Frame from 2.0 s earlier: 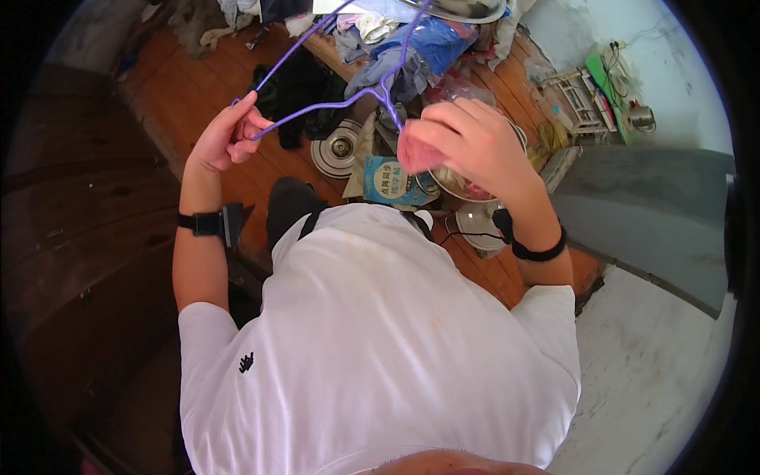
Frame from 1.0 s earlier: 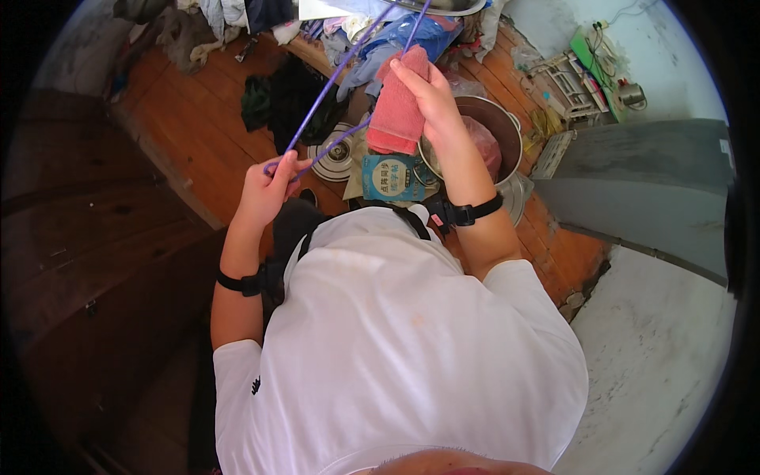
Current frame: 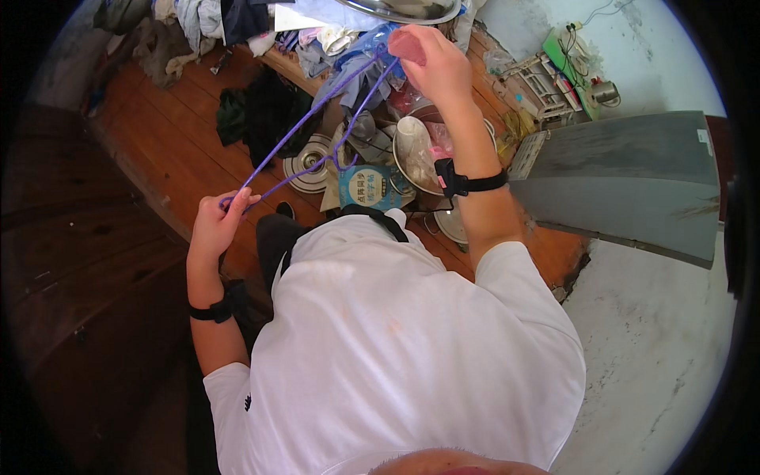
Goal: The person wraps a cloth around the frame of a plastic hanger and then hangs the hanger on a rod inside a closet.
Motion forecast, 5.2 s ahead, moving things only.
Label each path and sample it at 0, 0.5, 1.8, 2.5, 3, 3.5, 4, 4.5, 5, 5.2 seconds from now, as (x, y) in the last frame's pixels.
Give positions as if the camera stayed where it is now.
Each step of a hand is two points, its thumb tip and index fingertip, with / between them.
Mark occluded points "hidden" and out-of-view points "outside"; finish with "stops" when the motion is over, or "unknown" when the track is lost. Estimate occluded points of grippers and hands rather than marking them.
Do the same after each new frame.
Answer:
purple plastic hanger: (317, 131) (323, 135) (326, 144) (323, 142) (344, 107) (332, 104) (329, 104) (332, 127) (317, 125) (324, 111)
pink cloth: (406, 50) (341, 97) (377, 104) (383, 90) (320, 96) (343, 103) (349, 96) (350, 97) (318, 76) (291, 135)
left hand: (247, 187)/(254, 196) (270, 174)/(277, 195) (270, 179)/(258, 189) (264, 178)/(247, 187) (294, 136)/(284, 127) (322, 155)/(330, 157) (318, 157)/(320, 158) (316, 173)/(311, 178) (278, 162)/(269, 168) (283, 155)/(274, 158)
right hand: (403, 58)/(407, 29) (359, 96)/(343, 82) (374, 103)/(365, 78) (391, 87)/(377, 78) (328, 103)/(326, 81) (333, 70)/(356, 52) (336, 68)/(371, 46) (332, 68)/(354, 44) (332, 79)/(317, 64) (300, 126)/(290, 122)

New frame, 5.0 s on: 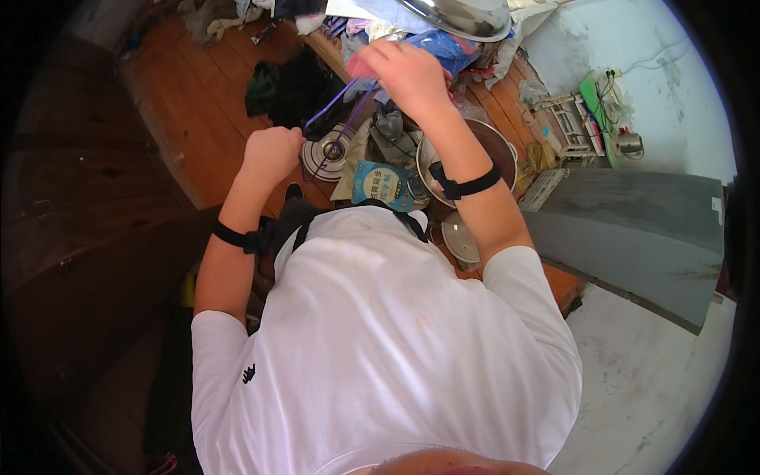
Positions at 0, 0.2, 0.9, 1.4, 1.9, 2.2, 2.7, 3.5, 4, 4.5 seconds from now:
purple plastic hanger: (350, 113) (360, 100) (338, 109) (323, 107) (317, 104) (323, 103) (332, 103) (319, 59) (296, 91) (322, 128)
pink cloth: (362, 65) (323, 117) (354, 93) (386, 103) (420, 101) (409, 100) (358, 112) (329, 122) (358, 99) (333, 105)
left hand: (303, 142)/(293, 145) (310, 136)/(300, 136) (283, 143)/(281, 150) (263, 143)/(258, 161) (245, 150)/(243, 172) (254, 155)/(252, 176) (284, 160)/(270, 179) (297, 145)/(292, 145) (283, 150)/(295, 138) (315, 166)/(298, 182)
right hand: (374, 72)/(364, 54) (333, 110)/(325, 103) (349, 90)/(353, 62) (380, 96)/(381, 72) (407, 80)/(422, 64) (412, 74)/(412, 72) (368, 79)/(368, 84) (318, 89)/(317, 87) (352, 97)/(358, 72) (320, 97)/(333, 69)

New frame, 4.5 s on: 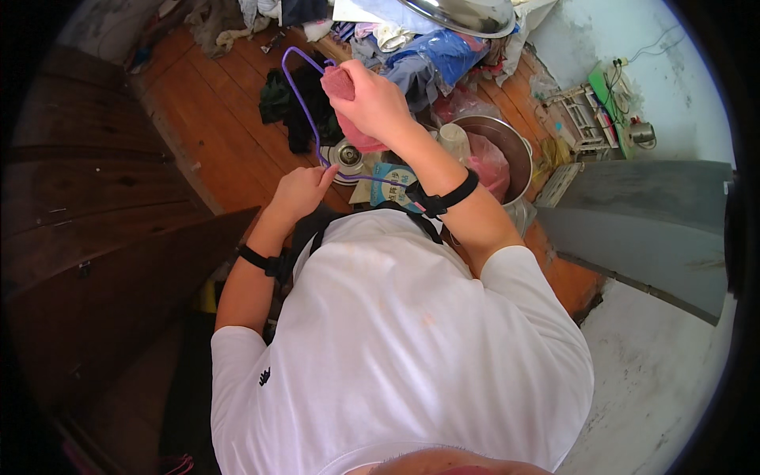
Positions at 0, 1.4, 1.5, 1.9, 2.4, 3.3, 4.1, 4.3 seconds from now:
purple plastic hanger: (338, 131) (285, 102) (283, 104) (268, 95) (271, 76) (271, 80) (323, 96) (328, 108)
pink cloth: (348, 107) (394, 105) (398, 105) (380, 103) (355, 106) (341, 103) (316, 121) (316, 112)
left hand: (333, 169)/(317, 185) (292, 144)/(290, 174) (290, 145)/(290, 176) (297, 131)/(300, 162) (301, 110)/(306, 139) (284, 111)/(298, 142) (295, 134)/(293, 131) (301, 145)/(299, 140)
right hand: (335, 99)/(346, 72) (381, 93)/(392, 66) (382, 98)/(391, 68) (381, 72)/(375, 67) (360, 65)/(347, 73) (341, 76)/(337, 79) (328, 132)/(312, 102) (335, 115)/(313, 93)

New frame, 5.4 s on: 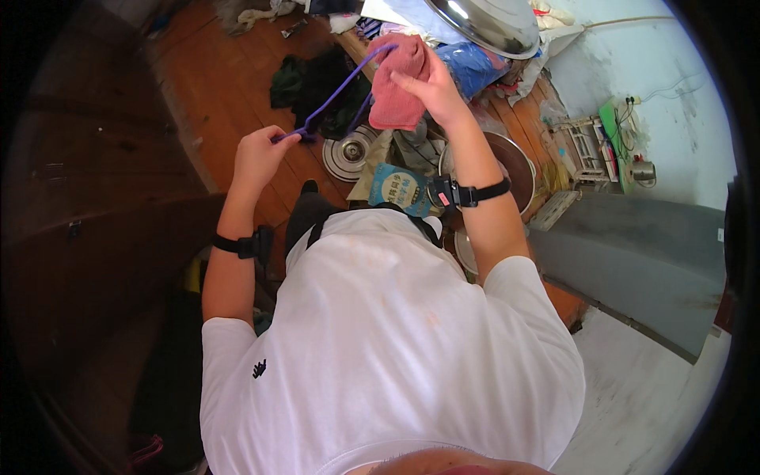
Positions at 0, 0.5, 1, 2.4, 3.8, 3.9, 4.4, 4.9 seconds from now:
purple plastic hanger: (347, 101) (311, 105) (308, 75) (298, 58) (291, 50) (290, 53) (279, 73) (283, 75)
pink cloth: (398, 83) (368, 135) (404, 122) (381, 80) (321, 77) (327, 76) (396, 90) (385, 77)
left hand: (294, 133)/(284, 139) (256, 119)/(261, 120) (263, 104)/(266, 105) (298, 87)/(317, 87) (288, 77)/(318, 87) (281, 81)/(313, 93) (266, 98)/(297, 112) (317, 109)/(312, 118)
right hand: (392, 74)/(392, 46) (380, 136)/(357, 111) (405, 106)/(395, 89) (370, 86)/(382, 52) (329, 92)/(337, 46) (338, 93)/(341, 47) (401, 67)/(421, 46) (385, 56)/(413, 41)

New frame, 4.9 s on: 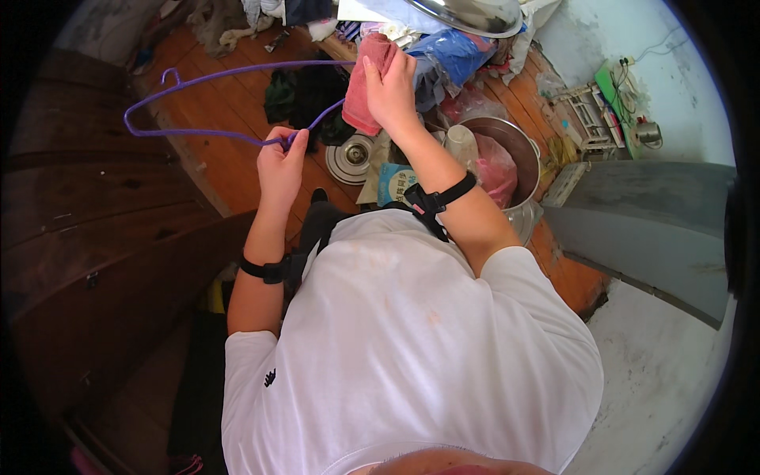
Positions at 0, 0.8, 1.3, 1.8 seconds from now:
purple plastic hanger: (264, 102) (312, 94) (298, 96) (337, 105)
pink cloth: (366, 85) (332, 81) (343, 99) (355, 75)
left hand: (304, 130)/(301, 139) (319, 137)/(306, 145) (305, 135)/(297, 151) (330, 156)/(316, 163)
right hand: (362, 64)/(388, 43) (324, 60)/(341, 34) (346, 97)/(348, 58) (354, 67)/(364, 30)

